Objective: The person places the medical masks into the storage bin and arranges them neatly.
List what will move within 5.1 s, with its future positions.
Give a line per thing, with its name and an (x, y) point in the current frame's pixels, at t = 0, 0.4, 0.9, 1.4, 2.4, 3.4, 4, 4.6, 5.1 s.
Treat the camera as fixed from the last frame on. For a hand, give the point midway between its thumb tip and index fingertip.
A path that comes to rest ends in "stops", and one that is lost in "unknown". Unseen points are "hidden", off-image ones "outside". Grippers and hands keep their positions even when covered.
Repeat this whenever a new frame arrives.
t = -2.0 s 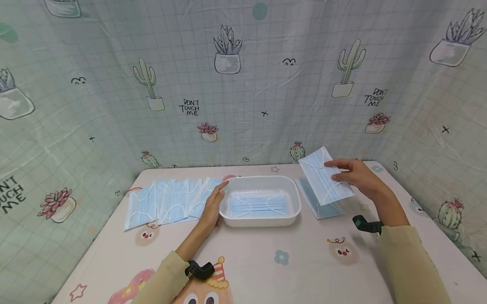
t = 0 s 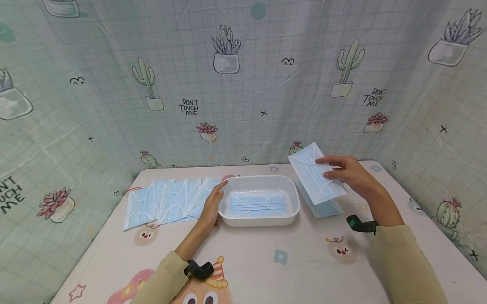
light blue medical mask: (317, 173) (316, 173) (315, 173) (314, 174) (313, 174) (312, 174) (308, 176) (296, 178) (285, 178)
right hand: (320, 168) (319, 168) (319, 169) (317, 169) (316, 169) (314, 169) (311, 170) (298, 172) (287, 172)

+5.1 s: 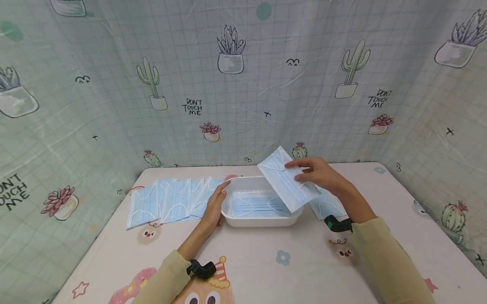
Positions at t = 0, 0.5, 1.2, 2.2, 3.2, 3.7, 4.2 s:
light blue medical mask: (288, 179) (281, 180) (270, 175) (260, 179) (262, 196) (259, 201) (259, 203)
right hand: (290, 173) (282, 173) (272, 168) (258, 170) (259, 187) (256, 192) (256, 194)

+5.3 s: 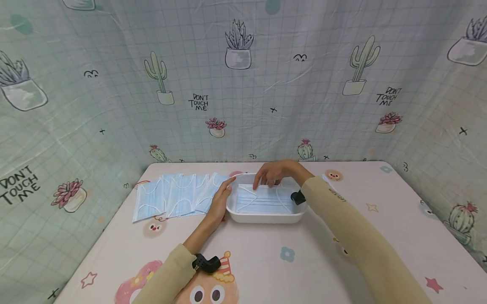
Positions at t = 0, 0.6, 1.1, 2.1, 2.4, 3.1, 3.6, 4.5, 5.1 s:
right hand: (261, 189) (261, 189) (260, 190) (259, 181) (268, 173) (307, 167) (325, 172) (335, 180) (335, 184)

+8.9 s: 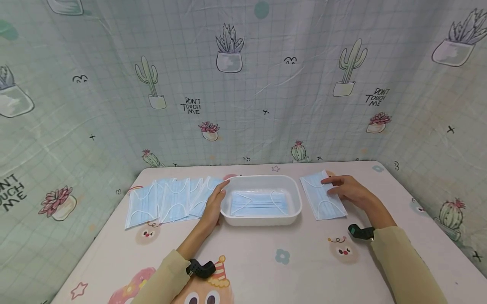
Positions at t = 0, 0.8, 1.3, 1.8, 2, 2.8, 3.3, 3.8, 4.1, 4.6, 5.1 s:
light blue medical mask: (323, 196) (325, 196) (324, 194) (323, 192) (324, 190) (324, 186) (323, 183) (322, 177) (322, 174) (318, 173) (313, 173)
right hand: (324, 187) (324, 186) (322, 188) (323, 186) (325, 183) (324, 177) (323, 174) (322, 171) (322, 169) (318, 168) (314, 168)

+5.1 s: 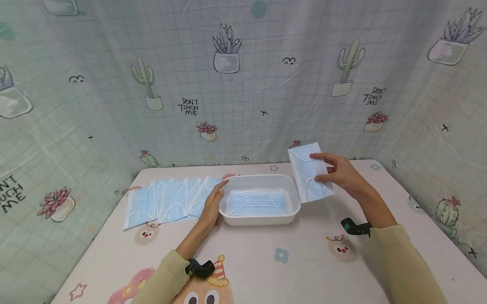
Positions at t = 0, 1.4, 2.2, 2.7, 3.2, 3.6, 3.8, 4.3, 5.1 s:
light blue medical mask: (310, 172) (289, 169) (279, 167) (273, 167) (269, 169) (266, 176) (264, 181) (260, 193) (255, 200)
right hand: (312, 167) (288, 163) (278, 160) (270, 161) (267, 163) (264, 170) (262, 175) (256, 186) (251, 195)

